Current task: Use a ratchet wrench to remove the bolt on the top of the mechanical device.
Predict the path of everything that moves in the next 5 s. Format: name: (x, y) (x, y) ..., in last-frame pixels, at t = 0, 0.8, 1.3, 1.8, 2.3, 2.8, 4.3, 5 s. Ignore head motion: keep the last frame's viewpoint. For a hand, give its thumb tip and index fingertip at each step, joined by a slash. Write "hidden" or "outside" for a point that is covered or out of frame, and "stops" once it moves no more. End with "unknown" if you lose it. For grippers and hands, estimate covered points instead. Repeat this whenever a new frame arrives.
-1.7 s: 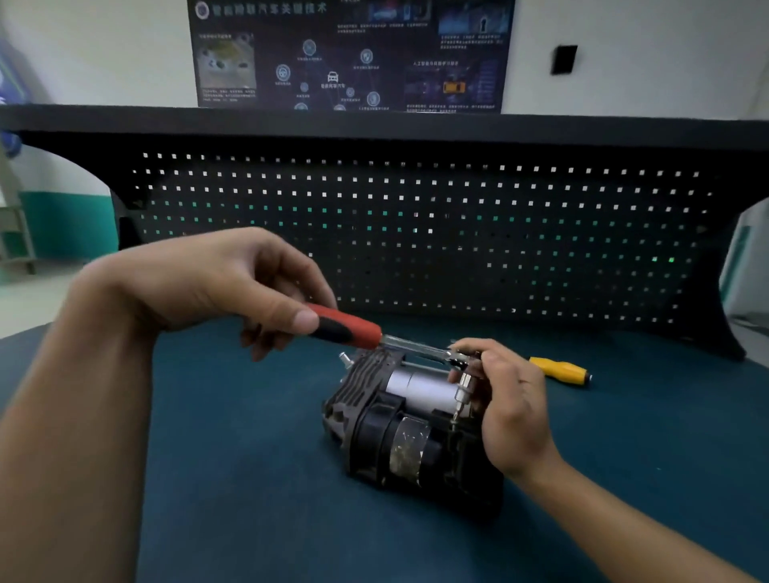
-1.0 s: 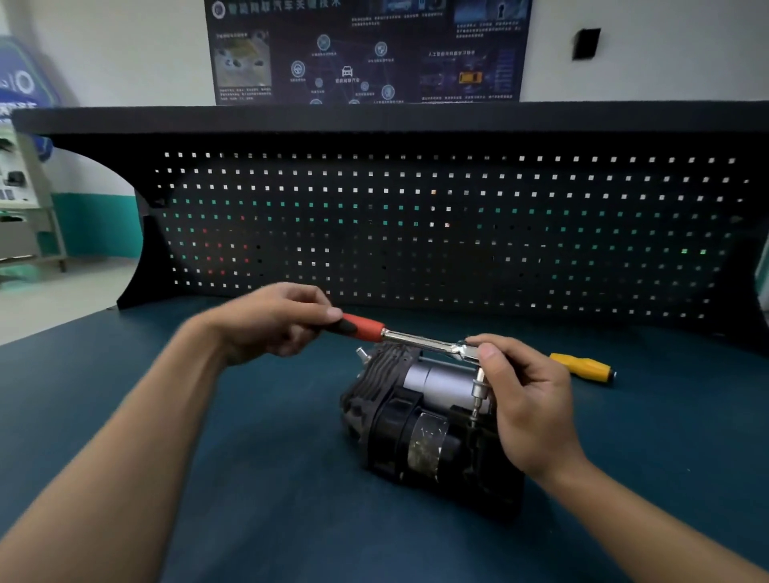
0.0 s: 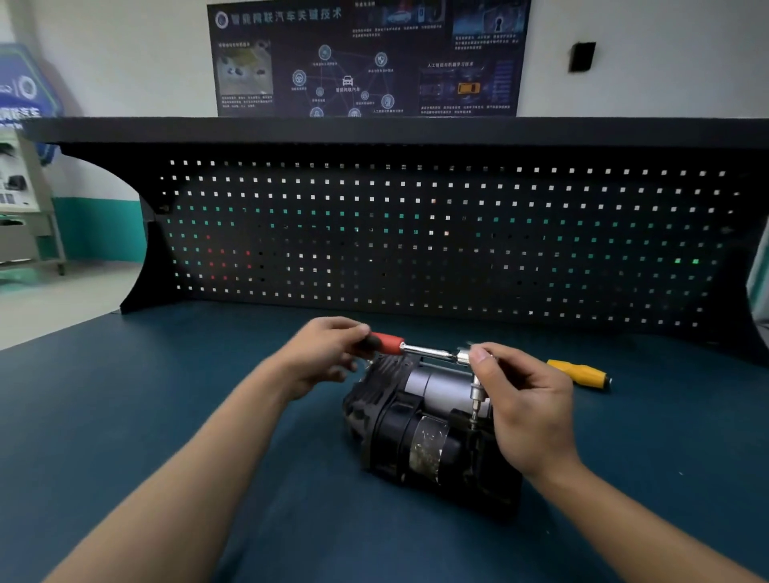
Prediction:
red-handled ratchet wrench: (402, 346) (399, 350) (675, 387) (608, 381) (605, 397) (616, 391) (580, 362) (596, 365)
left hand: (369, 331)/(376, 347) (291, 354)/(304, 314) (711, 431)/(601, 391) (498, 324)/(488, 319) (489, 402)/(477, 363) (491, 395)/(498, 393) (487, 384)/(493, 394) (481, 386)/(500, 401)
right hand: (476, 352)/(465, 353) (500, 348)/(465, 345) unknown

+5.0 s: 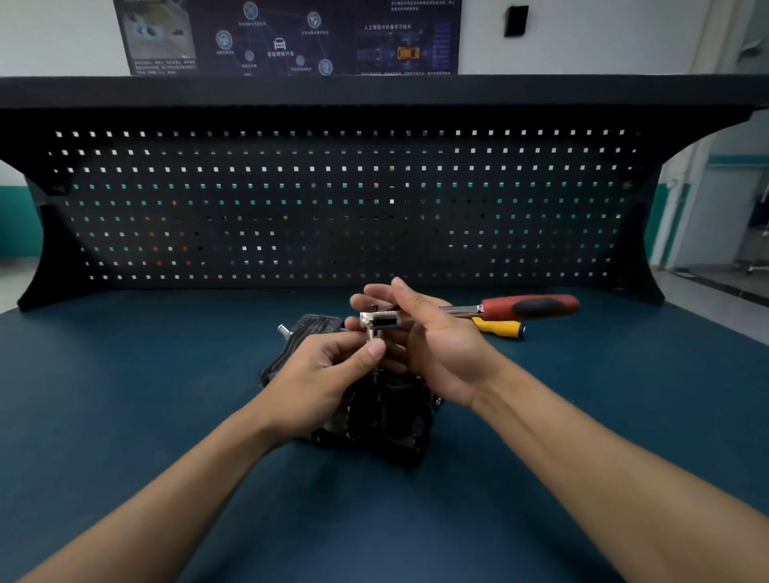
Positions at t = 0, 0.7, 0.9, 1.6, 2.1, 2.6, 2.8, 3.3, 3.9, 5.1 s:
red-handled ratchet wrench: (481, 310) (475, 355) (452, 366) (492, 325) (457, 379) (488, 317) (484, 366) (472, 336) (486, 326) (480, 357)
left hand: (378, 341)/(402, 355) (388, 335)/(407, 344) (385, 336)/(399, 346) (384, 334)/(402, 354) (382, 338)/(395, 352) (377, 328)/(399, 368) (391, 332)/(409, 347) (386, 331)/(398, 351) (385, 331)/(399, 344) (389, 331)/(385, 347)
right hand: (393, 281)/(358, 292) (370, 300)/(350, 312) (362, 304)/(344, 317) (391, 278)/(350, 303) (360, 303)/(348, 319) (394, 278)/(344, 311) (388, 292)/(365, 312) (366, 286)/(340, 300) (377, 285)/(350, 312) (370, 297)/(351, 315)

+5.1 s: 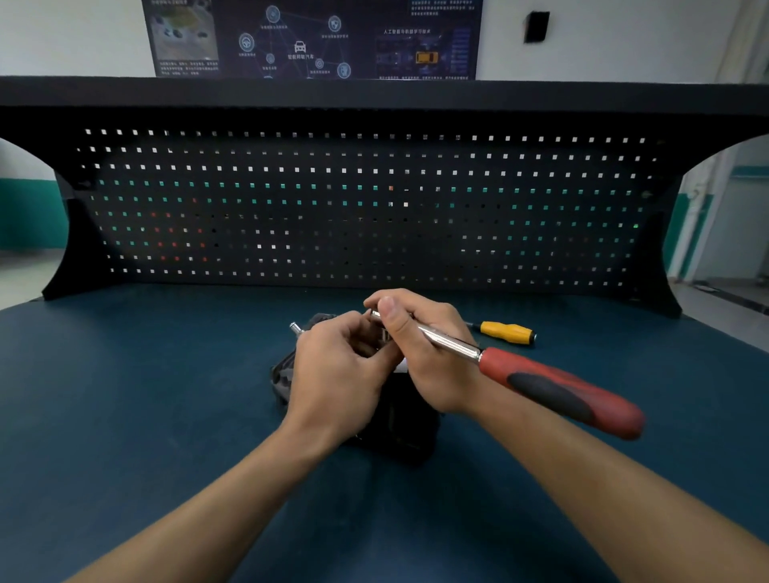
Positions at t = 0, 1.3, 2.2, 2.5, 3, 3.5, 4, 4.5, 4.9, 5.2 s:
red-handled ratchet wrench: (490, 362) (500, 348) (593, 312) (600, 363) (637, 385) (629, 379) (629, 382) (624, 379) (609, 370) (592, 350)
small metal bolt: hidden hidden (384, 352) hidden hidden hidden hidden hidden (496, 361) (496, 361)
left hand: (400, 332)/(395, 348) (399, 361)/(412, 346) (389, 331)/(396, 340) (467, 304)/(471, 325) (500, 348)/(501, 354) (485, 348)/(502, 353) (490, 351)/(501, 351) (489, 356)/(504, 356) (494, 354)/(503, 343) (433, 309)/(445, 307)
right hand: (383, 298)/(364, 316) (396, 285)/(367, 304) (513, 251)/(473, 266) (533, 316)/(500, 330) (588, 330)/(569, 331) (578, 326)/(556, 329) (576, 328)/(556, 330) (570, 326)/(549, 329) (555, 319)/(534, 325) (521, 282)/(499, 288)

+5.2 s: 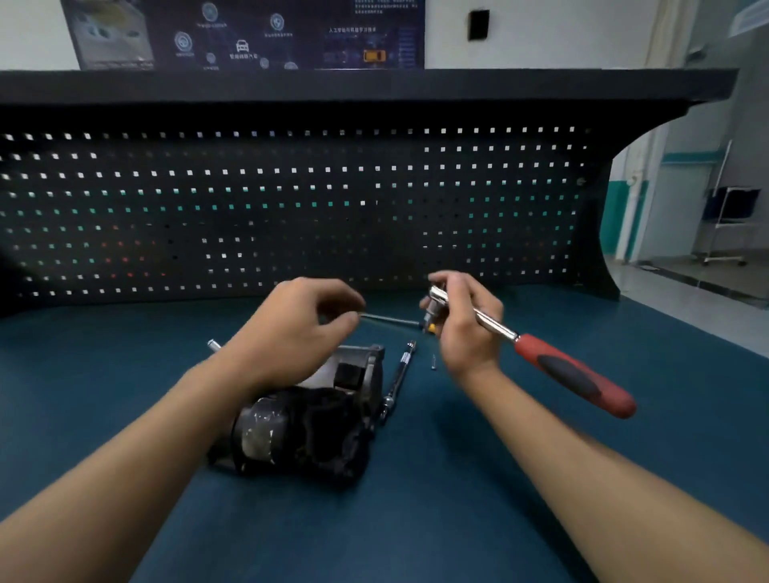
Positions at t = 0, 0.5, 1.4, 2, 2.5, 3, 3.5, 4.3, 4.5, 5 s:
red-handled ratchet wrench: (523, 344) (471, 326) (437, 318) (468, 327) (466, 326) (465, 324) (458, 323) (464, 331) (459, 334) (458, 335)
black and silver mechanical device: (306, 411) (306, 411) (311, 406) (300, 407) (297, 405) (298, 403) (298, 404) stops
left hand: (356, 313)/(369, 311) (320, 335)/(332, 368) (352, 409)/(336, 366) (354, 406)/(347, 355) (357, 397)/(348, 385) (361, 395)/(352, 395) (360, 396)/(350, 401) (360, 352)/(379, 351) (365, 355)/(379, 353) (364, 351)/(368, 370)
right hand: (449, 277)/(427, 285) (366, 284)/(329, 316) (348, 314)/(319, 343) (363, 291)/(337, 314) (357, 293)/(328, 325) (357, 298)/(332, 328) (344, 314)/(323, 323) (358, 311)/(323, 314) (360, 306)/(344, 310) (389, 353)/(435, 414)

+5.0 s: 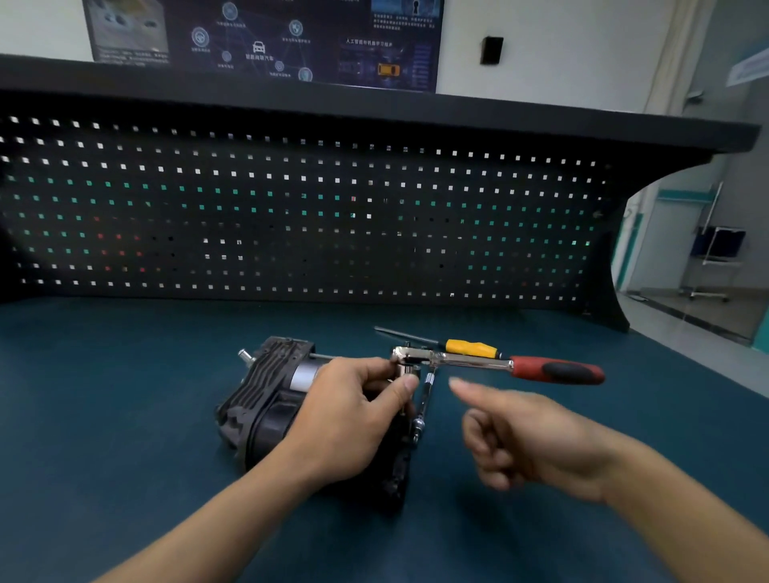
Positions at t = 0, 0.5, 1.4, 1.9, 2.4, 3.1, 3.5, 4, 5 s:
red-handled ratchet wrench: (507, 365) hidden hidden (494, 390) (463, 404) (473, 393) (480, 386) (512, 430) (511, 418)
black and silver mechanical device: (318, 421) (311, 421) (309, 424) (308, 425) (309, 431) stops
left hand: (409, 374)/(411, 394) (408, 382)/(400, 406) (403, 432)/(382, 426) (377, 440)/(352, 442) (378, 440)/(366, 435) (375, 436)/(366, 434) (376, 434)/(357, 438) (376, 431)/(359, 440) (385, 444)/(360, 437)
right hand: (448, 382)/(490, 446) (356, 335)/(407, 371) (358, 358)/(413, 378) (334, 370)/(374, 380) (385, 368)/(395, 380) (335, 382)/(369, 373) (322, 373)/(359, 376) (386, 363)/(405, 380) (344, 378)/(375, 370)

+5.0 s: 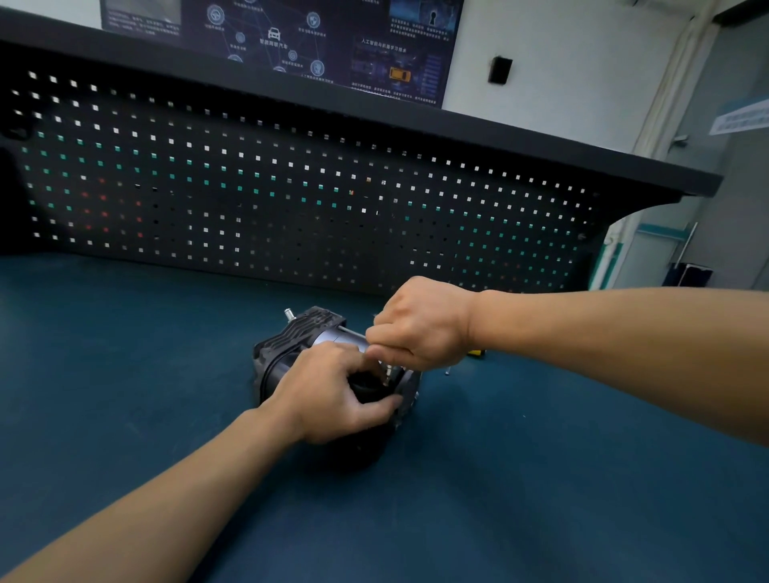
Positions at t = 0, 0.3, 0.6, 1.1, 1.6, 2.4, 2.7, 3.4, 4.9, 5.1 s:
red-handled ratchet wrench: (500, 385) (500, 381) (500, 408) (466, 389) (505, 387) (473, 364) (507, 393) (497, 384) (499, 384) (476, 375)
left hand: (399, 394)/(375, 392) (394, 391)/(370, 391) (396, 396)/(373, 392) (397, 395)/(377, 391) (395, 392)/(376, 394) (394, 389)/(375, 393) (394, 389)/(370, 392) (394, 388)/(375, 392) (396, 381)/(374, 395) (393, 375)/(366, 392)
right hand: (369, 340)/(394, 338) (364, 330)/(408, 345) (391, 343)/(411, 350) (395, 345)/(410, 352) (372, 336)/(409, 345) (359, 340)/(389, 346) (369, 337)/(415, 348) (386, 334)/(409, 347) (385, 334)/(408, 347) (389, 338)/(405, 348)

